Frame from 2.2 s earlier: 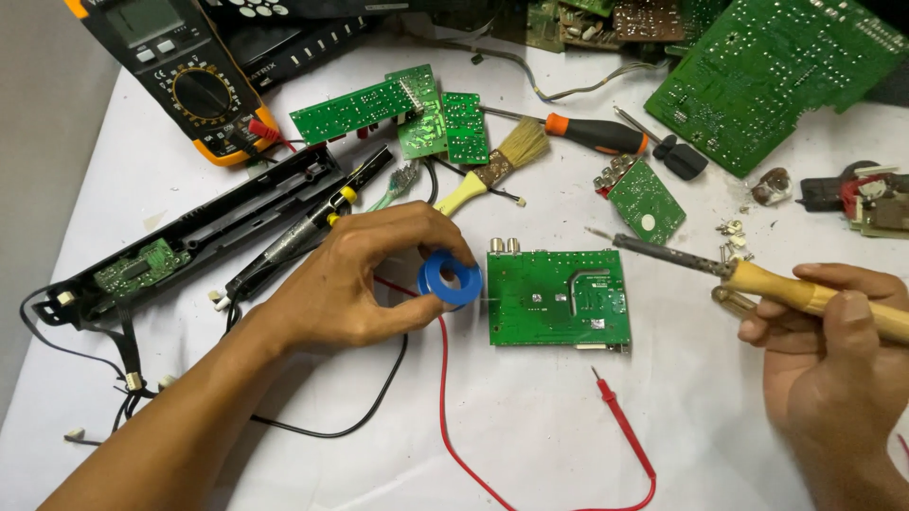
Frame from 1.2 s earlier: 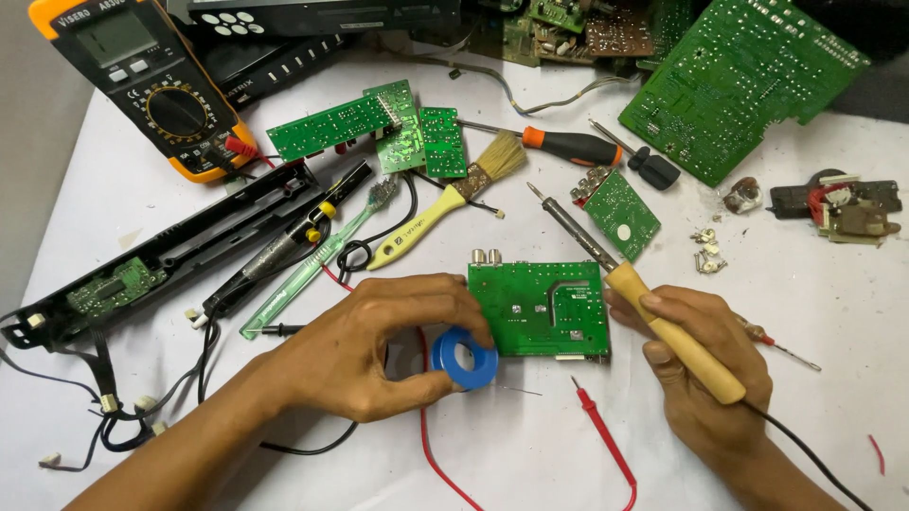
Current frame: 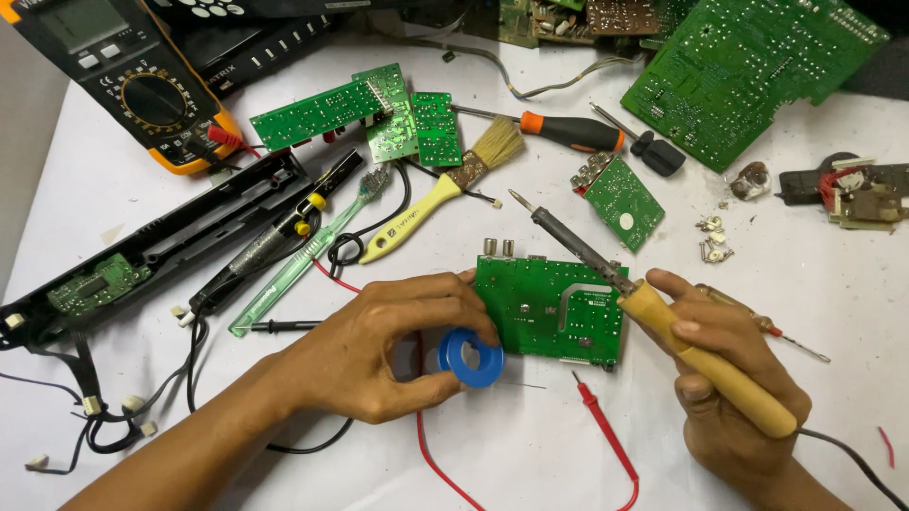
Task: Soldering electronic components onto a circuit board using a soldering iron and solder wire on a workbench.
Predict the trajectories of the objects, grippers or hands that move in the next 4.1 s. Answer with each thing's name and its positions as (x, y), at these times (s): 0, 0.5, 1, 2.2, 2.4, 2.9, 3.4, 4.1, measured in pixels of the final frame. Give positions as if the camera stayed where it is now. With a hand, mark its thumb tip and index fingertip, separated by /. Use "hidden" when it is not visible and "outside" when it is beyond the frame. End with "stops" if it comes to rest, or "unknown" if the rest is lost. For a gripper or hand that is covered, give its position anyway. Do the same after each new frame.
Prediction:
soldering iron with wooden handle: (650, 311) (637, 317) (694, 293) (700, 314) stops
blue solder wire spool: (470, 358) (471, 361) (461, 336) (463, 284) stops
green circuit board with two metal connectors: (550, 311) (545, 314) (535, 323) stops
left hand: (470, 369)/(491, 346) (469, 373)/(494, 349) (458, 354)/(479, 321) (461, 310)/(454, 251) stops
right hand: (693, 379)/(681, 329) (682, 391)/(667, 335) (761, 356)/(740, 298) (769, 304)/(738, 311) (768, 305)/(739, 310) (773, 305)/(744, 311) (766, 303)/(736, 311) (772, 304)/(743, 310)

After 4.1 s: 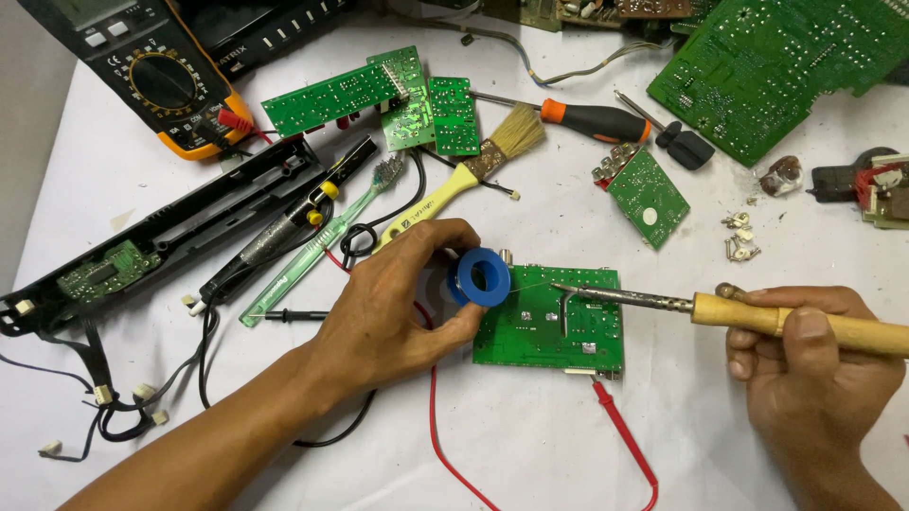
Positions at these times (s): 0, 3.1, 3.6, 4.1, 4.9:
soldering iron with wooden handle: (721, 312) hidden hidden (875, 263) (710, 328)
blue solder wire spool: (480, 278) (429, 256) (424, 269) stops
translucent green toothbrush: (322, 243) (322, 243) (329, 220) (302, 221) (464, 351)
left hand: (477, 305)/(471, 244) (438, 275)/(429, 208) (376, 193)/(366, 183) (343, 188)/(324, 196) (501, 331)/(536, 292)

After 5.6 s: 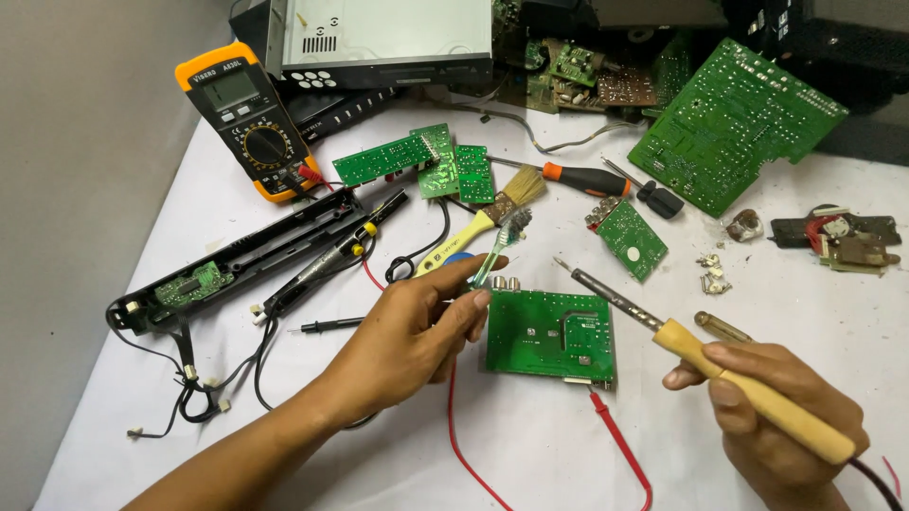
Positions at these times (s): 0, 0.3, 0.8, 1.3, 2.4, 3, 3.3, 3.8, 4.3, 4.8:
soldering iron with wooden handle: (687, 346) (690, 343) (724, 327) (718, 308) (729, 313) (648, 350) (631, 362) (637, 359) (647, 360) (716, 334)
translucent green toothbrush: (466, 298) (476, 313) (460, 289) (500, 295) (453, 249) (456, 285) (468, 286) (441, 260) (473, 281) (363, 246)
left hand: (485, 300)/(501, 264) (465, 324)/(512, 261) (448, 300)/(498, 238) (471, 291)/(526, 248) (421, 282)/(466, 199) (436, 303)/(485, 233) (438, 303)/(490, 237) (421, 280)/(467, 212) (438, 289)/(486, 228) (338, 266)/(365, 251)
right hand: (720, 377)/(716, 348) (735, 376)/(731, 351) (776, 363)/(763, 343) (784, 314)/(752, 307) (774, 336)/(764, 319) (677, 413)/(655, 374) (661, 499)/(633, 391) (670, 465)/(639, 389) (675, 498)/(648, 397) (724, 387)/(705, 359)

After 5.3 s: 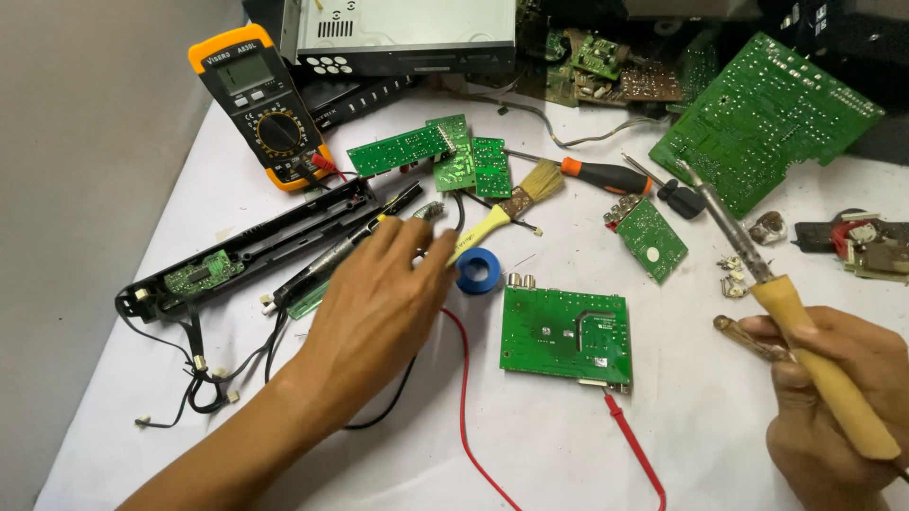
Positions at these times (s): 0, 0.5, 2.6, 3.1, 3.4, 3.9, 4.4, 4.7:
soldering iron with wooden handle: (783, 304) (790, 290) outside (779, 364) (782, 336) stops
blue solder wire spool: (477, 271) (489, 270) (562, 300) (571, 324) (578, 360) (560, 337) (553, 336) (554, 320)
green circuit board with two metal connectors: (565, 335) (565, 335) (565, 335) (565, 335) (568, 334) (558, 328) (544, 298) (547, 297)
left hand: (444, 273)/(450, 238) (474, 289)/(496, 250) (535, 337)/(547, 310) (546, 359)/(546, 345) (550, 390)/(554, 378) (533, 371)/(539, 358) (532, 363)/(532, 357) (532, 346)/(535, 338)
right hand: (786, 344)/(795, 332) (823, 342)/(825, 306) outside (834, 346)/(831, 356) (839, 326)/(837, 339) (838, 324)/(833, 340) (838, 325)/(831, 336) (849, 328)/(832, 334)

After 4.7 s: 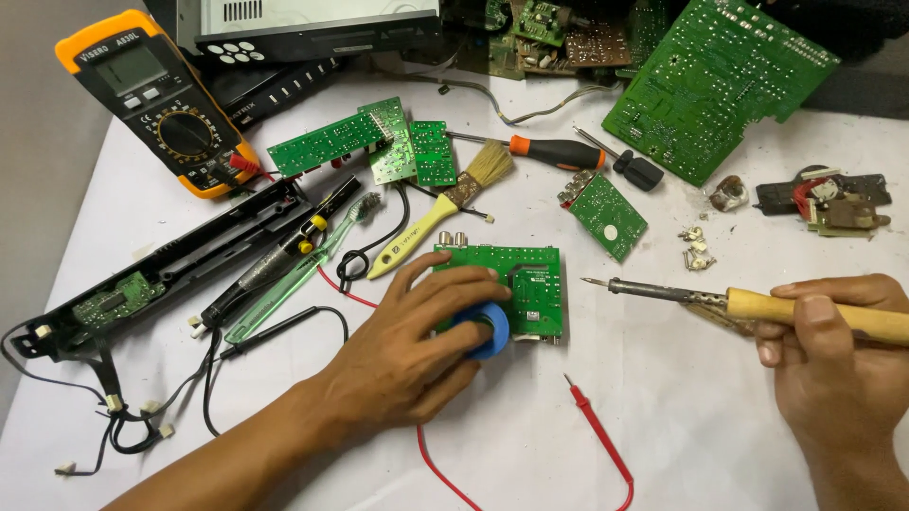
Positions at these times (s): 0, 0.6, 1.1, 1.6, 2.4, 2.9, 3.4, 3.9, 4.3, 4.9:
soldering iron with wooden handle: (750, 305) (699, 318) (692, 325) (688, 323) (709, 306) (705, 305) (692, 315) stops
blue solder wire spool: (481, 329) (468, 292) (477, 291) stops
left hand: (483, 347)/(486, 338) (476, 313)/(480, 292) (486, 313)/(484, 295) stops
right hand: (813, 294)/(797, 300) (741, 307)/(734, 314) (732, 315)/(732, 321) (726, 313)/(728, 321) (762, 280)/(759, 316) (753, 281)/(755, 314) (732, 300)/(739, 321) stops

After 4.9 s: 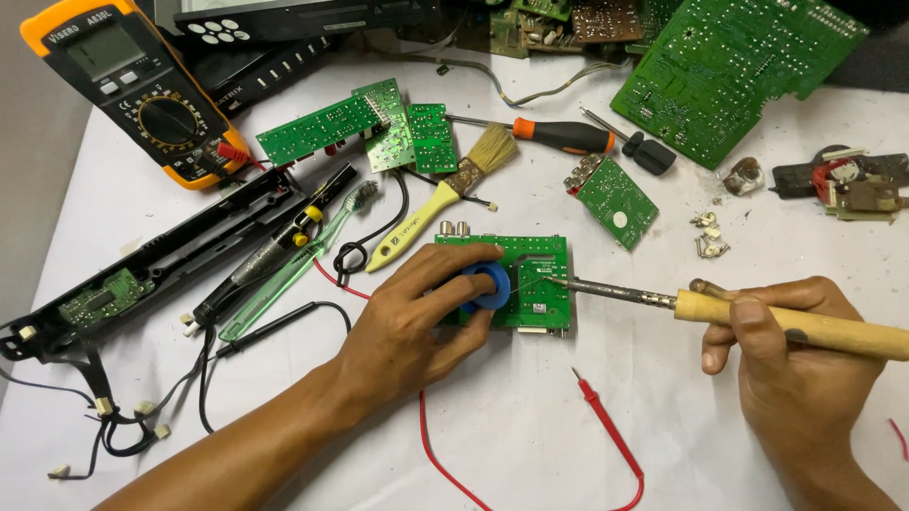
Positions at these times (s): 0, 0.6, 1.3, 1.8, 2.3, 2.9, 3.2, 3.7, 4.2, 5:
soldering iron with wooden handle: (702, 308) (701, 308) (705, 308) (707, 311) (703, 312) (702, 312) (713, 308) (748, 307) (732, 319) (739, 311)
left hand: (492, 305)/(490, 290) (492, 304)/(490, 290) (490, 302)/(488, 287) (491, 305)/(489, 290) (491, 307)/(488, 290) (491, 306)/(489, 291) (488, 303)/(484, 289) (489, 305)/(483, 291) (496, 319)/(496, 307) (494, 320)/(492, 308)
right hand: (743, 293)/(748, 311) (742, 293)/(747, 310) (749, 292)/(749, 312) (753, 291)/(754, 315) (749, 293)/(750, 312) (748, 292)/(750, 314) (761, 287)/(763, 314) (812, 289)/(807, 305) (789, 299)/(784, 319) (796, 292)/(797, 311)

